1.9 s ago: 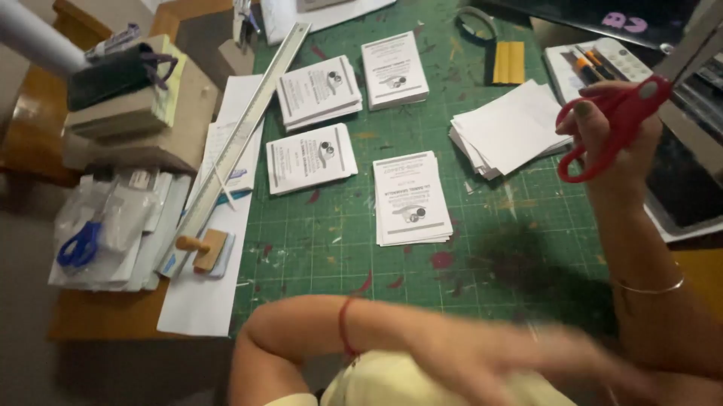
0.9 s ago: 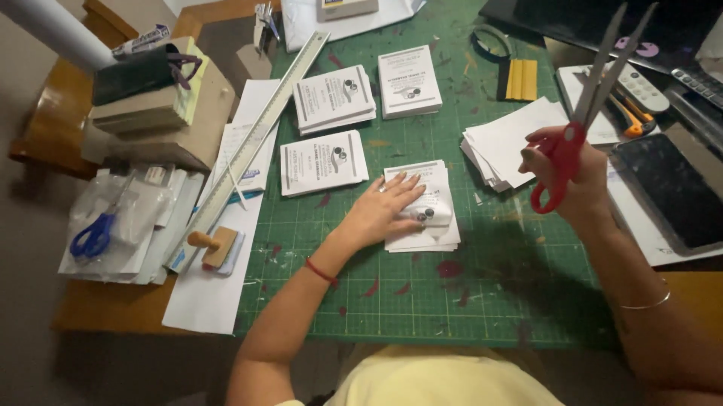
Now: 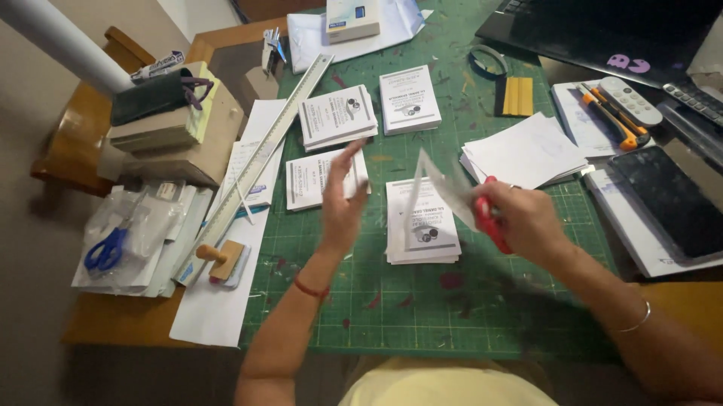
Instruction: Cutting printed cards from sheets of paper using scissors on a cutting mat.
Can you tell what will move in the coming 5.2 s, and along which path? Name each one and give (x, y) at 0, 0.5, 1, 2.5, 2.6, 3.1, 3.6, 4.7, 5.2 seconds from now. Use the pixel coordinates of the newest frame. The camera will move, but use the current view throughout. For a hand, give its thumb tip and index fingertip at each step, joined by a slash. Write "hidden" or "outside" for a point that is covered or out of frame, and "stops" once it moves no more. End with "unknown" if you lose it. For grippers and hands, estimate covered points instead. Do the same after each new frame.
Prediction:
red-handled scissors: (481, 209) (520, 200) (565, 167) (479, 232) (479, 232) (480, 231) (479, 231) (480, 224) (478, 223)
folded printed paper sheet: (435, 194) (424, 197) (430, 230) (418, 199) (418, 199) (418, 198) (420, 201) (418, 198) (424, 205)
left hand: (370, 182)/(362, 144) (372, 196)/(386, 169) (409, 214)/(410, 184) (400, 215)/(398, 156) (402, 217)/(400, 158) (399, 215)/(398, 155) (401, 214)/(400, 155) (400, 215)/(398, 154) (415, 224)/(412, 165)
right hand: (475, 221)/(474, 201) (496, 202)/(496, 189) (526, 191)/(525, 169) (473, 262)/(472, 240) (472, 261)/(471, 239) (474, 260)/(468, 233) (473, 262)/(463, 225) (480, 248)/(482, 243) (479, 244)/(475, 237)

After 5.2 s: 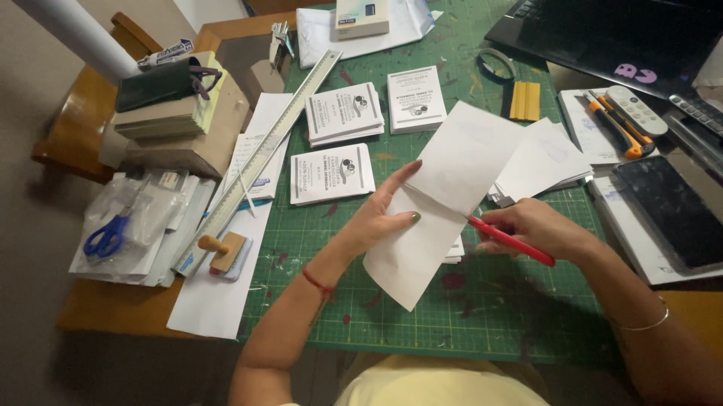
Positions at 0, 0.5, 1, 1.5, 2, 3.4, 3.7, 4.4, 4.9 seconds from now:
red-handled scissors: (481, 226) (484, 227) (484, 228) (514, 187) (575, 152) (535, 181) (692, 138) (671, 145) (631, 148)
folded printed paper sheet: (437, 203) (424, 221) (424, 223) (415, 244) (417, 241) (445, 171) (540, 147) (533, 157) (533, 157)
cut paper half: hidden hidden hidden (450, 140) (507, 169) (550, 146) hidden hidden hidden
left hand: (420, 224)/(420, 164) (408, 217)/(417, 166) (415, 219)/(421, 168) (407, 211)/(408, 155) (414, 203)/(411, 159) (424, 189)/(423, 164) (508, 140)/(515, 123) (556, 373)/(630, 322) (486, 321)/(515, 252)
right hand: (482, 246)/(478, 239) (488, 247)/(487, 244) (485, 248)/(484, 243) (501, 198)/(499, 193) (513, 167)/(510, 155) (506, 186)/(513, 166) (631, 139)/(636, 128) (618, 139)/(620, 134) (581, 153)/(580, 143)

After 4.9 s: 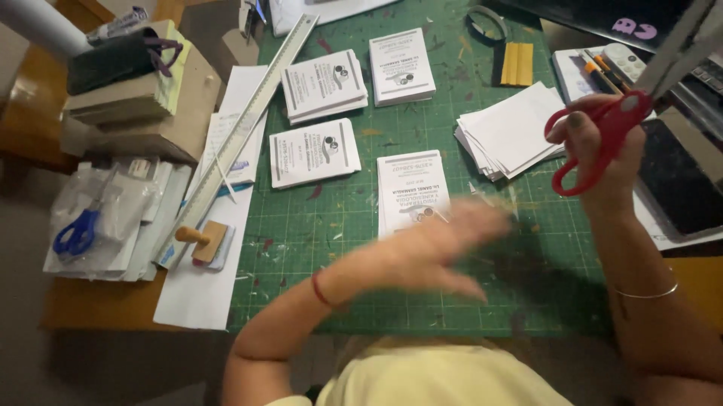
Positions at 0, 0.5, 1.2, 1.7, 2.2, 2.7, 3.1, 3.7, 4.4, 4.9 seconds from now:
red-handled scissors: (627, 111) (549, 126) (493, 179) (470, 200) (560, 131) (481, 196) (470, 198) (466, 198) (469, 194) (468, 192)
folded printed paper sheet: (412, 189) (415, 193) (429, 166) (428, 177) (419, 154) (409, 144) (421, 160) (421, 161) (418, 160) (415, 159)
left hand: (475, 300)/(504, 227) (418, 216)/(420, 171) (382, 155)/(369, 118) (389, 167)/(393, 164) (364, 171)/(391, 141) (367, 165)/(381, 121) (383, 181)/(399, 134) (388, 182)/(400, 137) (383, 183)/(397, 135) (384, 183)/(388, 126)
right hand: (573, 118)/(573, 106) (512, 146)/(510, 134) (471, 192)/(472, 170) (476, 205)/(463, 187) (524, 150)/(535, 127) (474, 226)/(476, 206) (459, 229)/(471, 213) (455, 228)/(469, 215) (462, 217)/(468, 213) (465, 215)/(469, 212)

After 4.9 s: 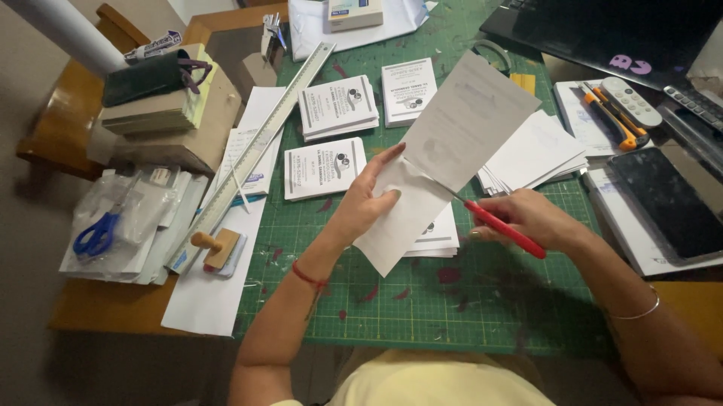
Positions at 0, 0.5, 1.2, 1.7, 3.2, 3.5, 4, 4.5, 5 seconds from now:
red-handled scissors: (477, 211) (477, 207) (477, 214) (473, 211) (520, 176) (571, 154) (677, 122) (617, 132) (616, 129)
folded printed paper sheet: (429, 175) (426, 171) (415, 219) (422, 209) (448, 178) (447, 139) (527, 151) (513, 163) (518, 158)
left hand: (397, 199)/(403, 145) (399, 194)/(393, 142) (407, 184)/(419, 192) (410, 188)/(421, 196) (438, 142)/(433, 150) (441, 92)/(444, 94) (526, 107)/(533, 94) (535, 141)/(513, 112) (512, 204)/(517, 134)
right hand: (474, 232)/(477, 230) (478, 231)/(480, 230) (473, 232)/(474, 231) (469, 233)/(472, 233) (518, 206)/(514, 203) (562, 183)/(553, 185) (643, 117)/(633, 130) (579, 130)/(598, 125) (579, 126)/(596, 121)

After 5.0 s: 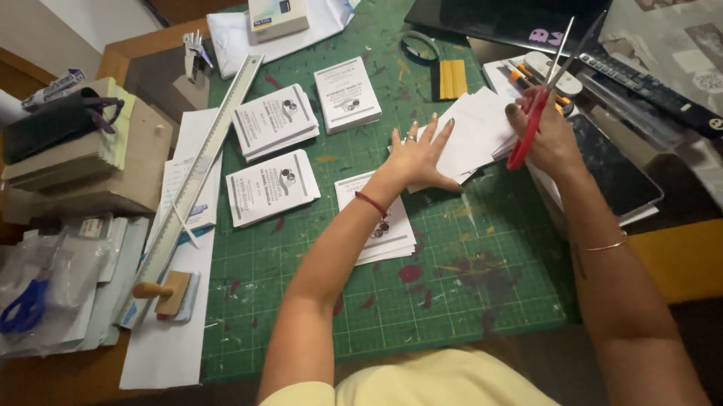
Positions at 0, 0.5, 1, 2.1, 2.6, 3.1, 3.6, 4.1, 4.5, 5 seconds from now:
red-handled scissors: (538, 104) (536, 104) (536, 104) (544, 99) (560, 94) (568, 91) (496, 134) (455, 161) (452, 167) (420, 231)
folded printed paper sheet: (458, 144) (465, 136) (465, 133) (475, 129) (474, 129) (449, 135) stops
folded printed paper sheet: (382, 226) (382, 226) (382, 226) (382, 226) (382, 226) (382, 226) (351, 218) (348, 213) (349, 197) (348, 271)
left hand: (460, 189)/(453, 121) (469, 182)/(449, 114) (482, 163)/(456, 121) (496, 158)/(473, 99) (498, 157)/(475, 107) (416, 217)/(411, 149) (387, 245)/(383, 195) (369, 205)/(369, 180) (344, 192)/(331, 165) (377, 226)/(376, 200)
right hand: (503, 107)/(521, 98) (503, 106)/(518, 99) (503, 104)/(517, 99) (509, 102)/(520, 98) (537, 89)/(544, 94) (537, 89)/(554, 66) (460, 144)/(463, 116) (435, 178)/(435, 154) (431, 190)/(429, 169) (414, 245)/(409, 239)

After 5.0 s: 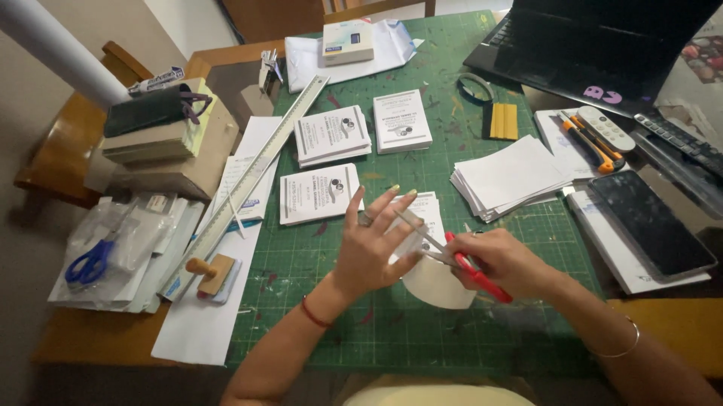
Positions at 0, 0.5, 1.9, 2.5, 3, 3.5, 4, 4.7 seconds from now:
red-handled scissors: (461, 259) (490, 229) (474, 240) (467, 242) stops
folded printed paper sheet: (433, 268) (416, 242) (406, 205) (409, 215) stops
left hand: (421, 247)/(422, 222) (396, 234)/(416, 218) (372, 218)/(389, 183) (376, 231)/(391, 185) (374, 235)/(394, 189) (374, 234)/(394, 187) (374, 235)/(394, 188) (385, 211)/(396, 216)
right hand: (452, 272)/(449, 265) (479, 242)/(476, 231) (469, 269)/(471, 252) (461, 266)/(461, 247) (461, 267)/(464, 251) (460, 268)/(464, 253) (466, 264)/(470, 255) (467, 261)/(468, 255)

